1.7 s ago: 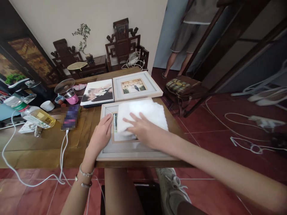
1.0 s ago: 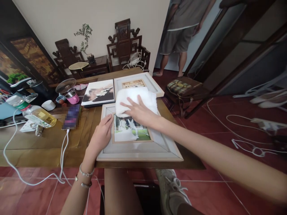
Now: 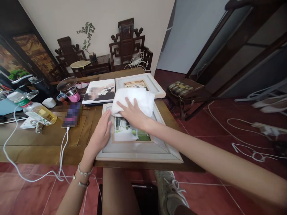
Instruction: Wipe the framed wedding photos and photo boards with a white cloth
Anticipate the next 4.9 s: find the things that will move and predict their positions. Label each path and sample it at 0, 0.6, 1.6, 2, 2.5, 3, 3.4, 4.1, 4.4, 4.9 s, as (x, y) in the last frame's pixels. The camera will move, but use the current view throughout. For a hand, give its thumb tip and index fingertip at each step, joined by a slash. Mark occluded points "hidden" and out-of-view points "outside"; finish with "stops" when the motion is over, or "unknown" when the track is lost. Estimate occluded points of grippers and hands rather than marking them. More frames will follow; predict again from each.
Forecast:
white fluffy cloth: (133, 102) (145, 137) (176, 137) (160, 103) (183, 157) (153, 103) (175, 161) (155, 117) (159, 143) (175, 140)
left hand: (111, 122)/(112, 112) (113, 124)/(114, 115) (113, 124)/(115, 116) stops
right hand: (129, 116)/(118, 115) (144, 162)/(129, 160) (185, 154)/(162, 154) (163, 115)/(148, 114) (174, 179)/(154, 172) (149, 116)/(138, 113) (167, 182)/(149, 177) (149, 128)/(138, 126) (145, 170)/(134, 161) (169, 160)/(156, 163)

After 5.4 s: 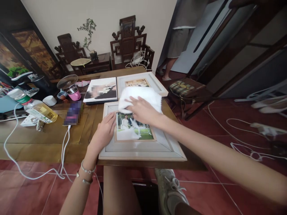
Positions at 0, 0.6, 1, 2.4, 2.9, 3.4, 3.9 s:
white fluffy cloth: (140, 100) (159, 99) (181, 139) (139, 114) (153, 142) (171, 131) (176, 131)
framed green garden wedding photo: (134, 127) (134, 126) (133, 126) (132, 129) (132, 122) (132, 126) (129, 129)
left hand: (115, 123)/(118, 115) (115, 123)/(117, 115) (115, 123)/(118, 115) (113, 120)/(115, 112) (114, 121)/(116, 114) (109, 122)/(102, 109) (107, 133)/(106, 131)
right hand: (135, 113)/(124, 110) (160, 111)/(146, 111) (180, 157)/(161, 159) (131, 129)/(122, 125) (146, 165)/(136, 165) (175, 153)/(162, 157) (179, 148)/(173, 160)

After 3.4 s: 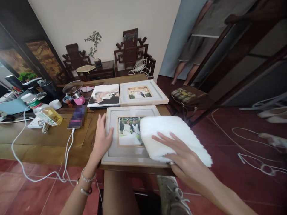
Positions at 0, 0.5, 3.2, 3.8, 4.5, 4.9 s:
white fluffy cloth: (171, 138) (175, 138) (178, 159) stops
framed green garden wedding photo: (134, 131) (130, 135) hidden (155, 91) (140, 92) (139, 92)
framed golden arch wedding photo: (139, 93) (139, 93) (142, 97) (113, 140) stops
left hand: (112, 127)/(105, 114) (109, 137)/(108, 135) (113, 116)/(114, 109) (88, 170)/(86, 154) (88, 167)/(88, 153) (88, 166)/(87, 151)
right hand: (175, 160)/(163, 163) (179, 155)/(173, 166) unknown

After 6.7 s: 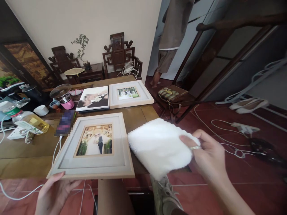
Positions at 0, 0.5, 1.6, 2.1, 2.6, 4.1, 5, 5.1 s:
white fluffy cloth: (161, 147) (163, 140) (152, 134) (181, 91) (136, 113) (138, 110) (139, 113) (141, 119)
framed golden arch wedding photo: (95, 140) (98, 140) (112, 139) (115, 138) (122, 134) stops
left hand: (67, 172)/(66, 156) (71, 172)/(70, 156) (90, 172)/(87, 163) (94, 137)/(90, 125) (97, 133)/(102, 124) (99, 134)/(106, 124) (103, 131)/(107, 124) (104, 131)/(107, 124)
right hand: (179, 137)/(194, 149) (168, 162)/(161, 159) (157, 134)/(155, 122) (170, 111)/(183, 123) (146, 123)/(138, 121) (136, 123)/(127, 118) (137, 124)/(128, 120) (140, 134)/(129, 131)

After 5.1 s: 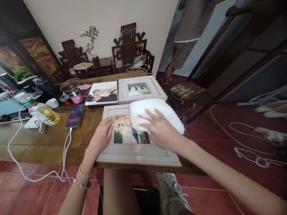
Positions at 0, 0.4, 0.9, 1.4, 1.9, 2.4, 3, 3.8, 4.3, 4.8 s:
white fluffy cloth: (154, 116) (159, 145) (150, 105) (155, 134) (151, 110) (158, 101) (163, 133) (151, 116) (151, 132) (154, 124)
right hand: (150, 131)/(139, 127) (152, 166)/(139, 161) (145, 118)/(135, 113) (154, 151)/(136, 146) (147, 124)/(135, 121) (170, 109)/(154, 107) (169, 147)/(143, 145) (149, 130)/(136, 126) (155, 153)/(133, 148) (156, 142)/(137, 138)

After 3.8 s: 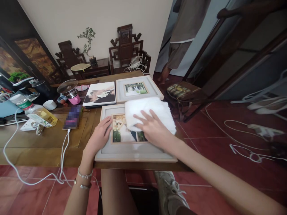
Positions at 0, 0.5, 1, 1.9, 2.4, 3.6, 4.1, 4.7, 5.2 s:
white fluffy cloth: (149, 115) (148, 131) (151, 124) (155, 119) (156, 115) (153, 137) (147, 111) (150, 144) (150, 115)
left hand: (112, 126)/(114, 119) (112, 126)/(114, 119) (112, 127)/(114, 119) (112, 128)/(114, 119) (111, 127)/(114, 120) (105, 128)/(112, 119) stops
right hand: (147, 129)/(134, 125) (153, 151)/(131, 147) (154, 141)/(136, 138) (160, 137)/(142, 134) (162, 131)/(144, 128) (156, 160)/(135, 156) (147, 124)/(132, 117) (161, 169)/(137, 166) (148, 130)/(135, 126)

